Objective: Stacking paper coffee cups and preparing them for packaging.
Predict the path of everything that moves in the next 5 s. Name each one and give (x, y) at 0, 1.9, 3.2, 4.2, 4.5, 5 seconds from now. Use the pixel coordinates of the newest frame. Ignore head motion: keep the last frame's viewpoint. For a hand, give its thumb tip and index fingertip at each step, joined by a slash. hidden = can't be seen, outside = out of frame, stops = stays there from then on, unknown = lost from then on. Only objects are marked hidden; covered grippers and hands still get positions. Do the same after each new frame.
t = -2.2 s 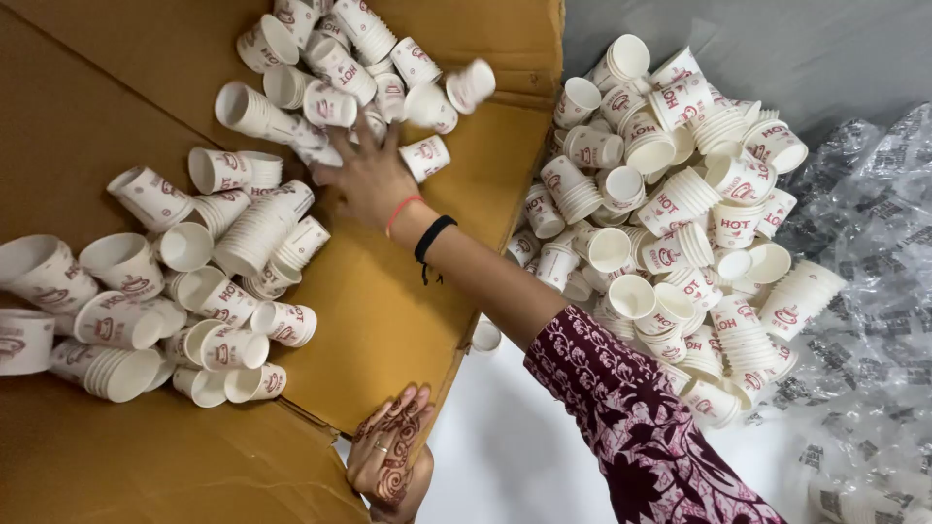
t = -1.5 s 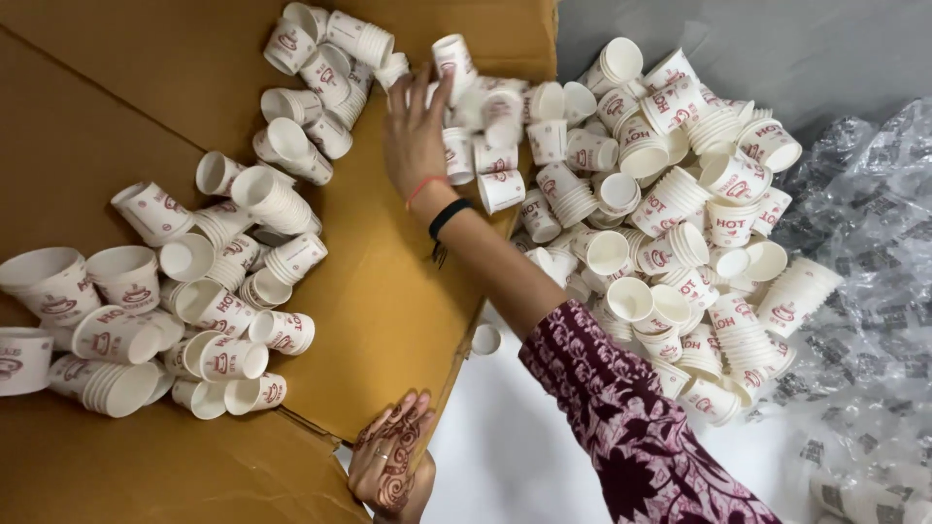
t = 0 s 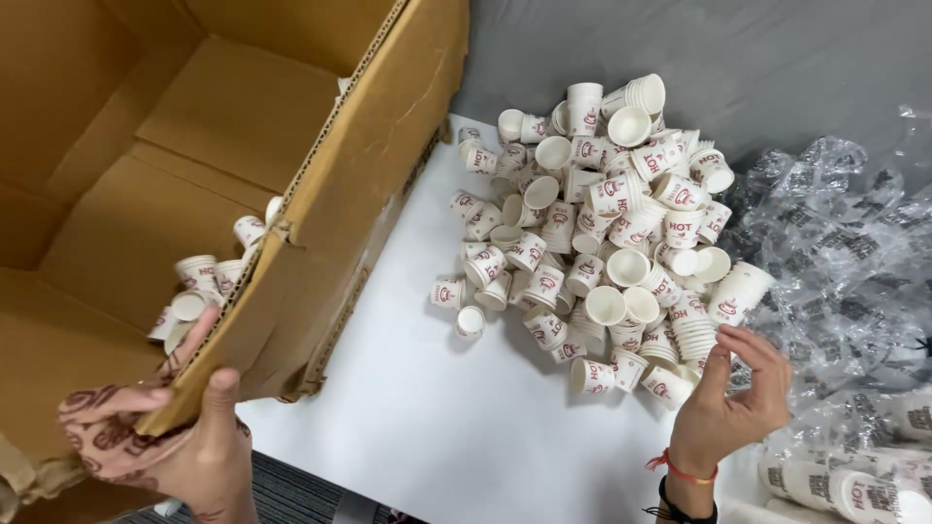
large brown cardboard box: (218, 218) hidden (323, 208) stops
tall stack of paper cups: hidden hidden hidden (559, 251) (557, 251) (582, 265)
right hand: (721, 345)/(718, 340) (588, 409)/(598, 371) (619, 231)/(642, 204) (661, 271)/(668, 237) (692, 302)/(661, 266) (636, 297)/(655, 231)

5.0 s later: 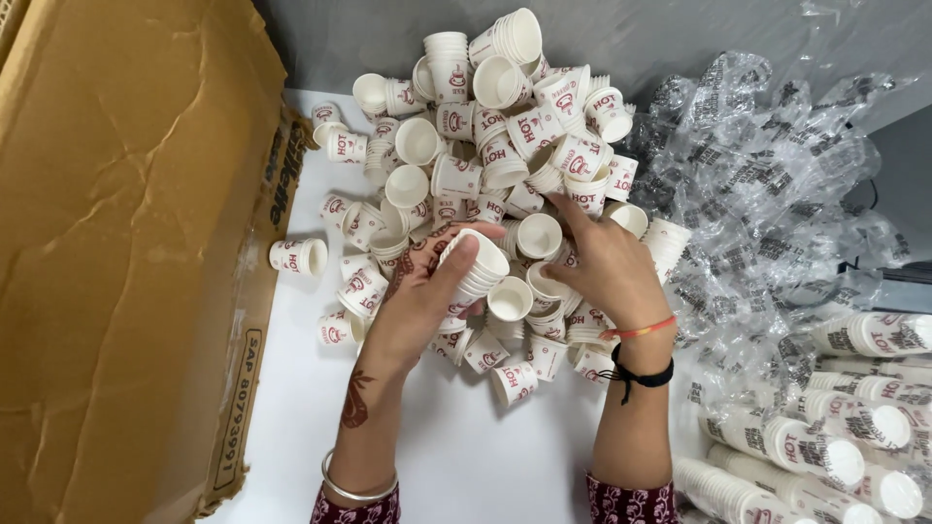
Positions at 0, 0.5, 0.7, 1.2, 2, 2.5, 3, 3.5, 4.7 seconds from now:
tall stack of paper cups: (469, 271) (484, 279) (490, 279) (505, 283) (438, 260) (448, 271) (478, 270) (417, 242) (462, 256)
short stack of paper cups: (539, 236) (574, 224) (584, 199) (530, 248) hidden hidden hidden hidden hidden
short stack of paper cups: (501, 160) (501, 160) (501, 160) (501, 160) (501, 160) (487, 139) (495, 229) hidden hidden
short stack of paper cups: hidden hidden hidden hidden hidden hidden (566, 140) (566, 140) (542, 129)
left hand: (471, 240)/(501, 241) (503, 254)/(514, 247) (509, 257)/(520, 247) (497, 242)/(504, 200) (412, 206)/(467, 206) (458, 225)/(484, 215) (480, 236)/(496, 216) (385, 204)/(430, 203) (458, 220)/(456, 184)
right hand: (547, 277)/(554, 198) (549, 248)/(572, 207) (580, 210)/(592, 204) (528, 283)/(525, 191) (530, 201)/(502, 188) (529, 171)/(517, 162) (513, 225)/(509, 241) (629, 167)/(647, 142) (540, 198)/(525, 160)

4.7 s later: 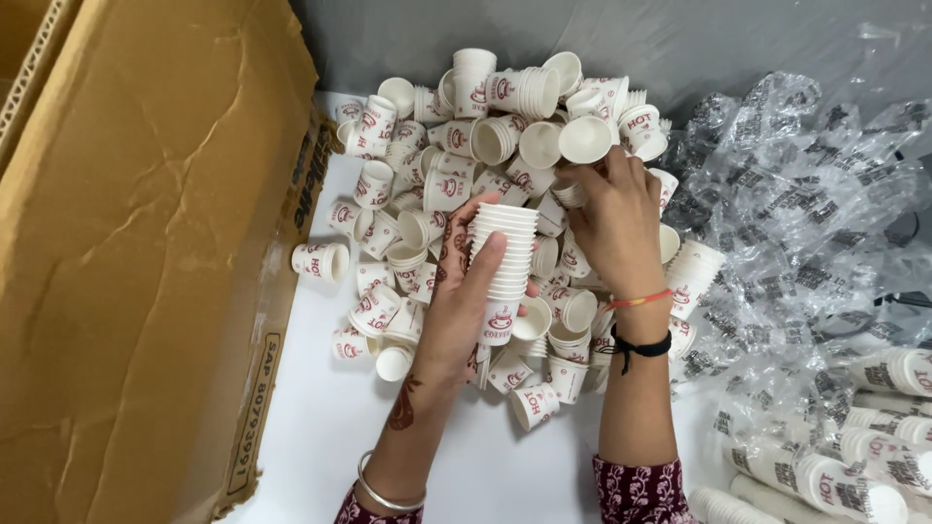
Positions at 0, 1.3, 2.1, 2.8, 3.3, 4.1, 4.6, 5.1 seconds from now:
tall stack of paper cups: (499, 272) (517, 287) (538, 292) (510, 295) (505, 297) (534, 304) (544, 317) (539, 322)
short stack of paper cups: (585, 146) (607, 196) (576, 245) hidden hidden hidden hidden hidden
white paper cup: hidden hidden hidden (615, 220) (624, 215) (575, 247) hidden hidden
left hand: (499, 236)/(496, 199) (528, 254)/(542, 220) (540, 283)/(548, 242) (501, 236)/(538, 213) (510, 247)/(524, 203) (559, 303)/(548, 217) (577, 282)/(564, 213) (571, 287)/(559, 220)
right hand: (576, 214)/(564, 176) (646, 166)/(641, 161) (615, 245)/(616, 211) (640, 216)/(638, 191) (641, 200)/(632, 180) (612, 260)/(576, 234) (806, 245)/(792, 209) (823, 262)/(818, 235)

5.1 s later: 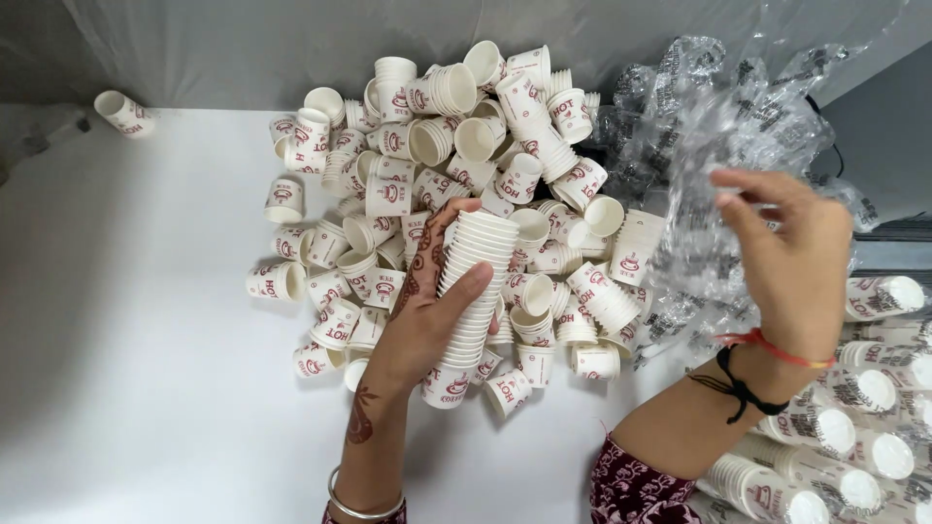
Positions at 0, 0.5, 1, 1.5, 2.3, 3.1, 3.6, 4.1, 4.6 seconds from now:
tall stack of paper cups: (469, 309) (471, 358) (449, 342) (457, 348) (458, 336) (413, 287) (438, 279) (452, 269) (624, 254)
clear printed plastic sleeve: (702, 189) (555, 160) (505, 176) (551, 224) (510, 201) (382, 132) (405, 139) (404, 150) (434, 256)
left hand: (490, 269)/(473, 205) (496, 354)/(516, 262) (469, 323)/(479, 232) (485, 340)/(502, 251) (470, 327)/(475, 224) (397, 270)/(387, 212) (409, 267)/(451, 240) (380, 258)/(407, 218) (410, 267)/(410, 245)
right hand: (725, 201)/(718, 176) (577, 219)/(583, 143) (533, 271)/(521, 199) (561, 218)/(581, 222) (539, 250)/(529, 226) (481, 281)/(477, 218) (428, 354)/(449, 171) (448, 344)/(474, 177) (559, 352)/(777, 152)

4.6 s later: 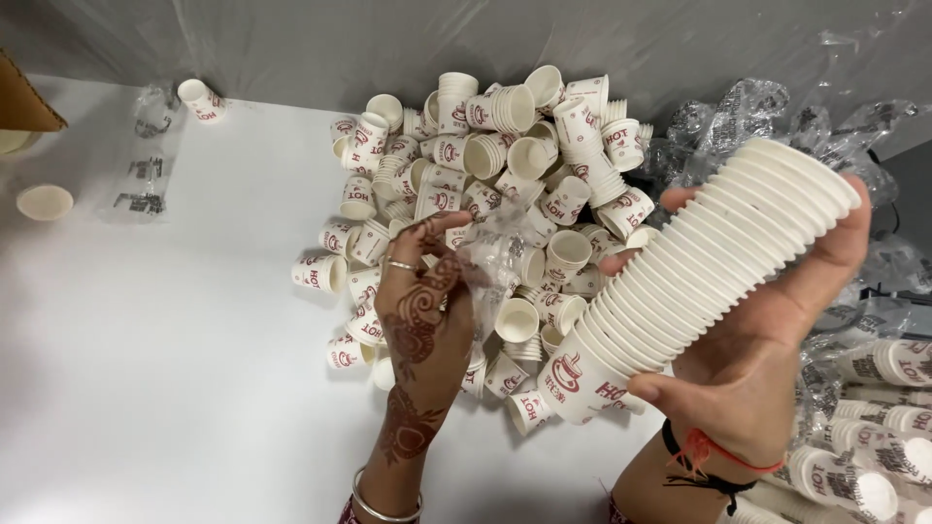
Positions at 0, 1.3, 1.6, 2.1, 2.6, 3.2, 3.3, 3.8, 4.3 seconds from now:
tall stack of paper cups: (699, 279) (670, 263) (708, 236) (642, 231) (516, 243) (480, 261) (479, 262) (466, 245) (496, 293)
clear printed plastic sleeve: (495, 262) (471, 296) (478, 278) (473, 289) (462, 300) (485, 294) (488, 294) (489, 273) (503, 293)
left hand: (470, 270)/(474, 248) (494, 304)/(504, 236) (477, 295)/(471, 220) (494, 300)/(491, 223) (517, 312)/(493, 212) (536, 325)/(507, 215) (540, 332)/(519, 221) (559, 342)/(556, 251) (533, 318)/(510, 226)
right hand: (624, 366)/(867, 198) (548, 299)/(806, 328) (597, 283)/(782, 212) (552, 297)/(769, 240) (539, 276)/(562, 235) (539, 311)/(508, 281) (541, 314)/(511, 288) (542, 335)/(500, 283) (536, 295)/(496, 251)

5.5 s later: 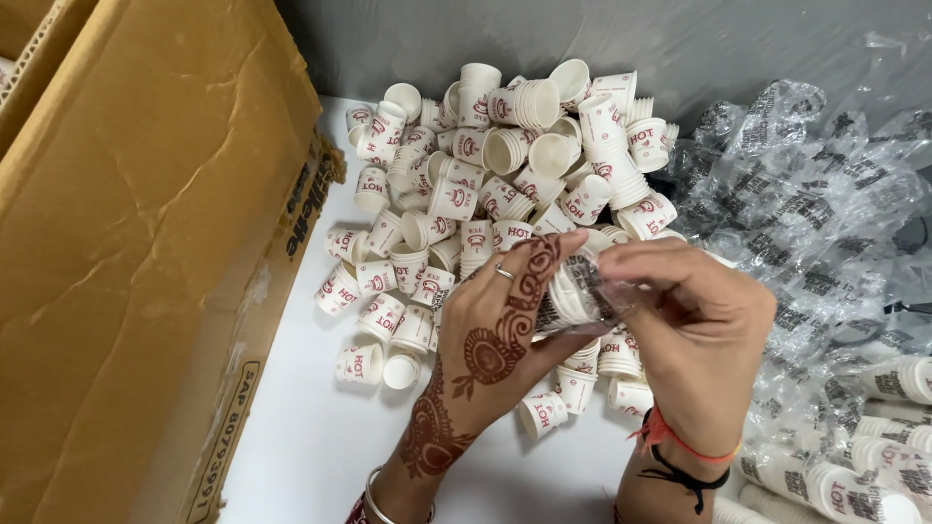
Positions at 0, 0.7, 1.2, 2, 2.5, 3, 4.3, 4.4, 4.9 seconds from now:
tall stack of paper cups: (568, 294) (562, 314) (553, 318) (540, 315) (533, 312) (539, 335) outside outside outside
clear printed plastic sleeve: (575, 294) (565, 314) (553, 318) (540, 315) (533, 312) (539, 335) outside outside outside
left hand: (611, 338)/(576, 231) (613, 351)/(588, 261) (599, 355)/(577, 259) (581, 346)/(569, 257) (587, 337)/(563, 248) (593, 360)/(569, 274) (626, 318)/(652, 299) (612, 306)/(641, 290) (606, 315)/(654, 310)
right hand: (612, 289)/(612, 265) (596, 311)/(579, 292) (597, 340)/(568, 317) (524, 386)/(548, 344) (503, 429)/(529, 310) (487, 420)/(546, 361) outside outside outside

